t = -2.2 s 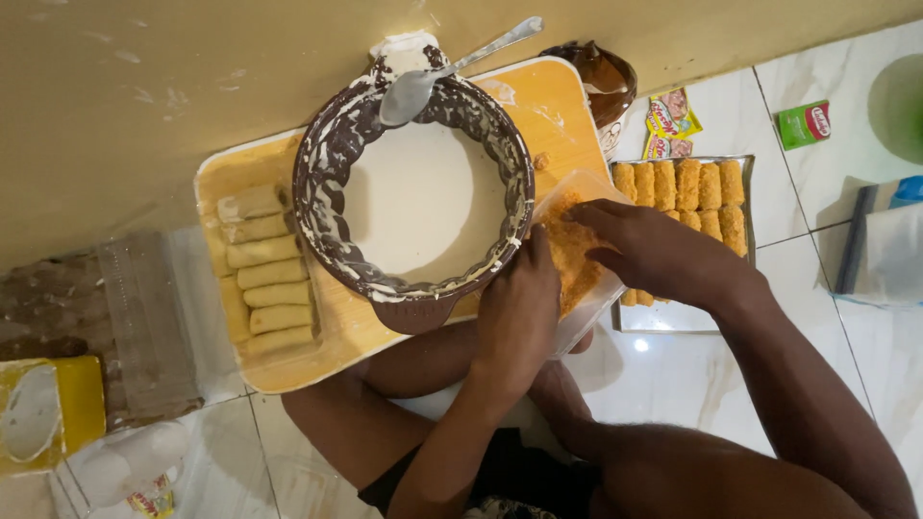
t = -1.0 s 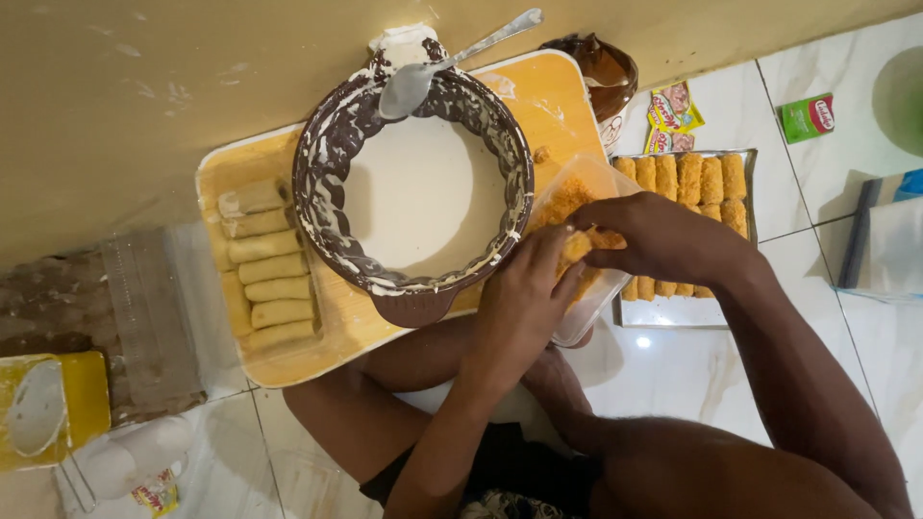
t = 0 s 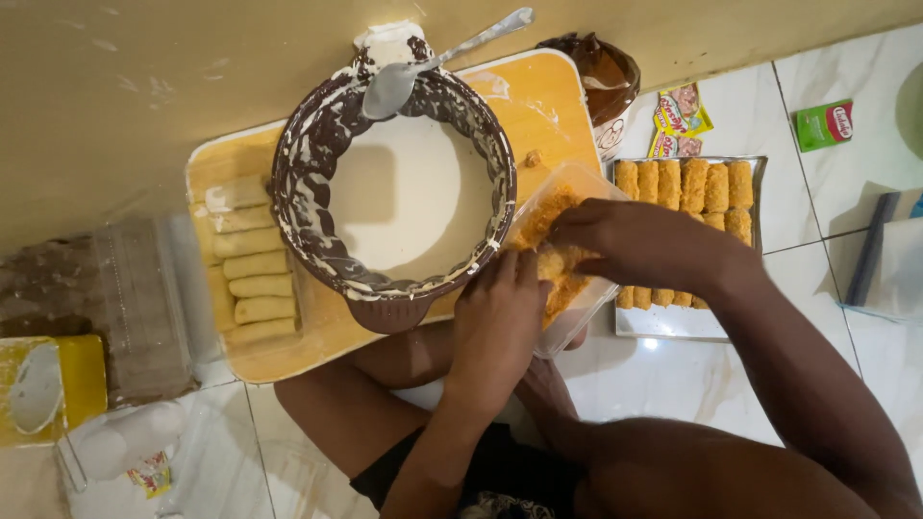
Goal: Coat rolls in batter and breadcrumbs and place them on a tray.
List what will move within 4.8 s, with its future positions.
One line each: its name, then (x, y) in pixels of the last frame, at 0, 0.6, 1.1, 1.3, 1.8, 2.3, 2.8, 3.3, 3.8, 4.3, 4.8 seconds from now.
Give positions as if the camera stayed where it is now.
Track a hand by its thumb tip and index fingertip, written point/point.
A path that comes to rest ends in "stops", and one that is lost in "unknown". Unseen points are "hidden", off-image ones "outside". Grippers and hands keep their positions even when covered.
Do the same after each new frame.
breadcrumb-coated roll: (557, 261) (559, 257) (558, 261) (564, 256) (572, 244) (671, 235) (754, 286) (731, 281) (724, 317) stops
left hand: (545, 293)/(531, 258) (551, 291)/(535, 263) (544, 291)/(533, 265) (547, 287)/(538, 255) (570, 282)/(546, 245) (690, 276)/(656, 236) (760, 315)/(747, 286) (740, 293)/(735, 295) (755, 318)/(835, 269) (381, 366)/(391, 357) (243, 366)/(218, 361)
right hand: (572, 274)/(547, 244) (572, 265)/(566, 239) (566, 273)/(553, 243) (572, 273)/(561, 236) (580, 265)/(567, 233) (709, 238)/(708, 180) (758, 289)/(756, 284) (745, 280)/(751, 271) (824, 264)/(811, 239) (399, 302)/(394, 285) (281, 339)/(267, 323)

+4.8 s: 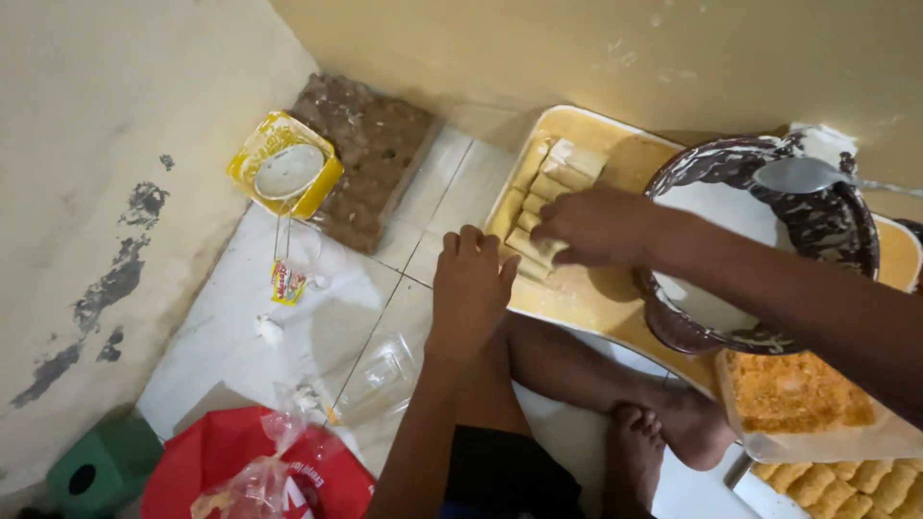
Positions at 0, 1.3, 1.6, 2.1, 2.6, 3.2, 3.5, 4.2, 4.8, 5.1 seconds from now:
pale wrapped roll: (526, 267) (523, 245) (529, 232) (733, 231) (706, 232) (706, 232) (706, 232) (706, 232) hidden hidden
metal spoon: (851, 180) (851, 180) (851, 180) (851, 180) (851, 180) (810, 134) (802, 143) (780, 197) (813, 197) (784, 204)
left hand: (516, 263)/(495, 250) (523, 259)/(515, 237) (523, 249)/(516, 223) (703, 231)/(700, 202) (726, 187)/(734, 175) (740, 229)/(749, 219) (708, 233)/(723, 220) (655, 240)/(683, 214) stops
right hand: (557, 261)/(549, 244) (543, 264)/(527, 233) (532, 253)/(534, 233) (747, 254)/(751, 220) (807, 212)/(803, 187) (857, 139)/(858, 130) (861, 161)/(859, 164) (812, 218)/(820, 206) (858, 202)/(871, 206) (836, 208)/(840, 210)

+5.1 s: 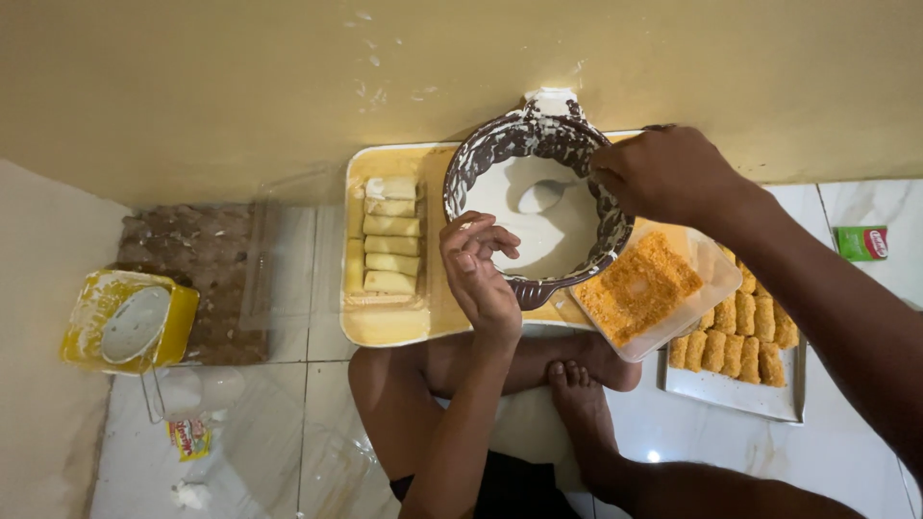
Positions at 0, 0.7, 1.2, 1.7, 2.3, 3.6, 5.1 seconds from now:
metal spoon: (577, 183) (544, 227) (535, 227) (537, 220) (549, 235) (531, 255) (528, 262)
left hand: (461, 256)/(483, 222) (445, 270)/(477, 226) (443, 274)/(473, 228) (443, 275)/(472, 228) (439, 279)/(472, 229) (432, 296)/(450, 243) (432, 295)/(449, 242)
right hand: (608, 177)/(615, 176) (556, 221)/(560, 216) (550, 224)/(562, 227) (560, 210)/(568, 216) (562, 227)/(575, 229) (551, 261)/(561, 274) (543, 271)/(555, 282)

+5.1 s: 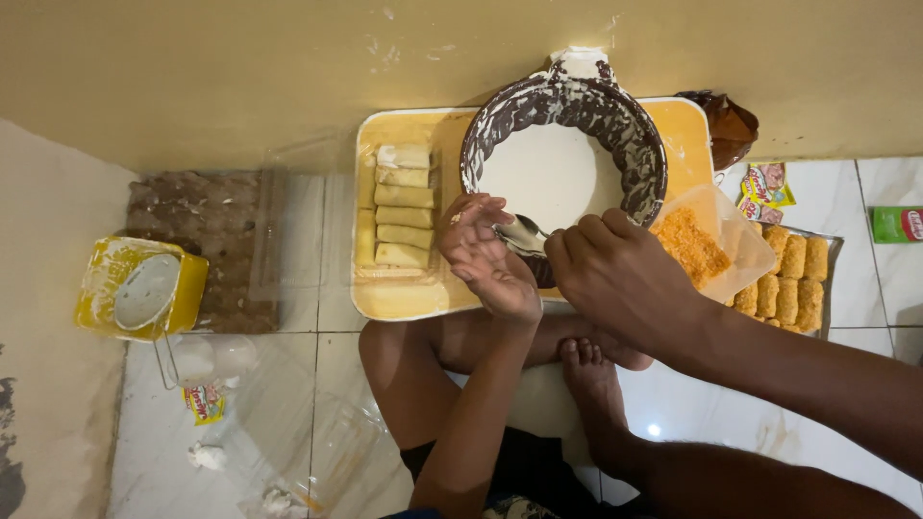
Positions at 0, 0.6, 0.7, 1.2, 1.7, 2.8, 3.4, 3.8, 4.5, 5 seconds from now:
pale wrapped roll: (519, 239) (522, 237) (524, 236) (519, 231) (520, 231) (514, 227) (515, 227) (515, 228) (518, 229) (516, 220)
metal spoon: (552, 239) (558, 238) (558, 231) (569, 220) (569, 221) (563, 221) (563, 225) (561, 226) (561, 230) (567, 215)
right hand: (569, 250)/(582, 262) (575, 242)/(589, 254) (575, 241)/(587, 251) (575, 222)/(600, 224) (591, 217)/(607, 218) (580, 223)/(595, 232) (581, 220)/(600, 241) (588, 219)/(602, 249) (582, 227)/(599, 255) (595, 208)/(604, 209)

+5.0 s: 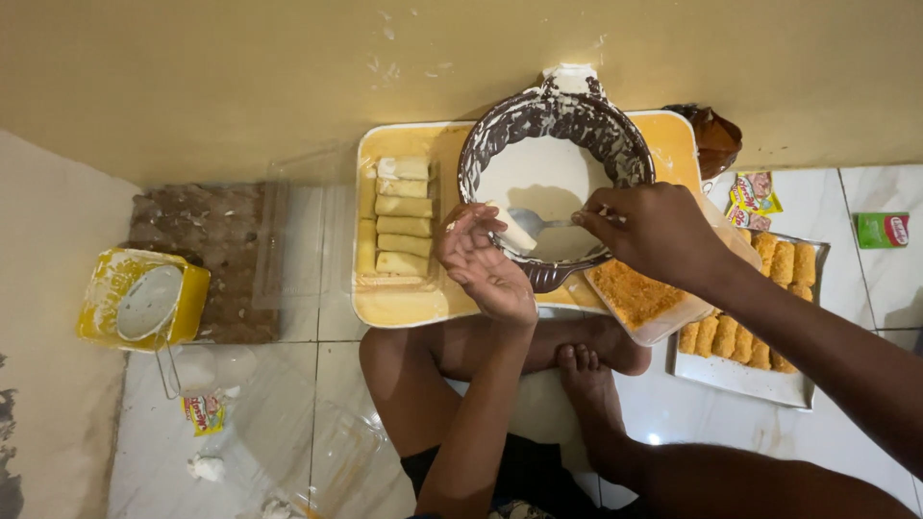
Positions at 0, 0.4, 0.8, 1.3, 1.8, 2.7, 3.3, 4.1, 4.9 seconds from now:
pale wrapped roll: (511, 228) (514, 212) (514, 224) (541, 214) (673, 243) (676, 257) stops
metal spoon: (560, 222) (566, 211) (564, 218) (605, 219) (738, 244) (747, 202) (561, 125) (601, 110) (612, 105)
left hand: (451, 276)/(465, 221) (448, 275)/(463, 221) (443, 276)/(455, 223) (437, 281)/(449, 229) (525, 255)/(499, 238) (673, 309)/(661, 295) (510, 271)/(501, 251) (510, 268)/(500, 249) (517, 265)/(509, 245)
right hand: (586, 215)/(594, 216) (593, 204)/(600, 206) (591, 212)/(597, 210) (622, 214)/(631, 219) (784, 241)/(774, 246) (793, 209)/(805, 202) (581, 97)/(576, 85) (675, 81)/(688, 81) (650, 108)/(653, 87)

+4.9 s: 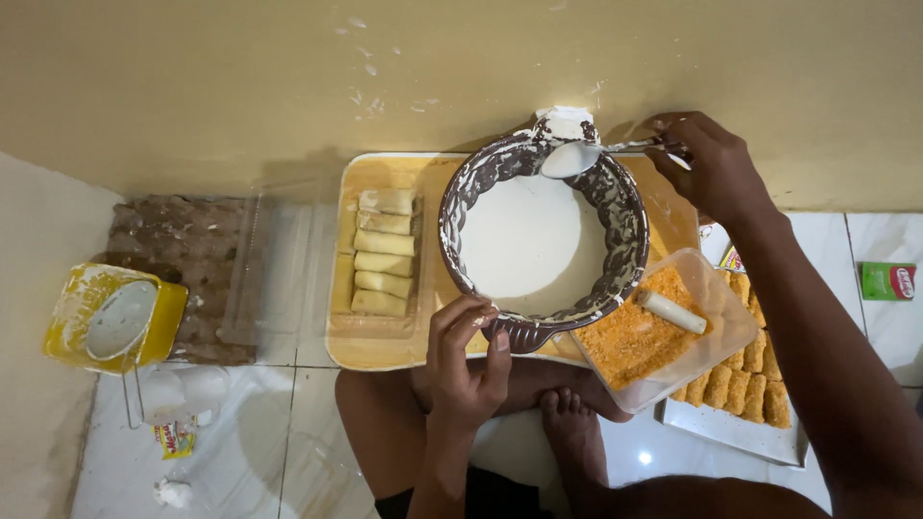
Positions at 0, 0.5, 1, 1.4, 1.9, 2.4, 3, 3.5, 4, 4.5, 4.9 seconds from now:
metal spoon: (613, 148) (595, 149) (595, 151) (604, 150) (610, 135) (585, 150) (581, 143) (570, 150) (570, 144) (579, 160) (613, 153)
left hand: (497, 333)/(489, 313) (492, 336)/(484, 316) stops
right hand: (652, 155)/(656, 134) (649, 145)/(652, 128) (640, 151)/(641, 131) (656, 155)/(637, 149) (648, 158)/(645, 144) (632, 153)/(626, 133) (626, 164)/(612, 132) (621, 159)/(620, 150) (627, 161)/(609, 134) (625, 172)/(616, 150) (659, 153)/(657, 135)

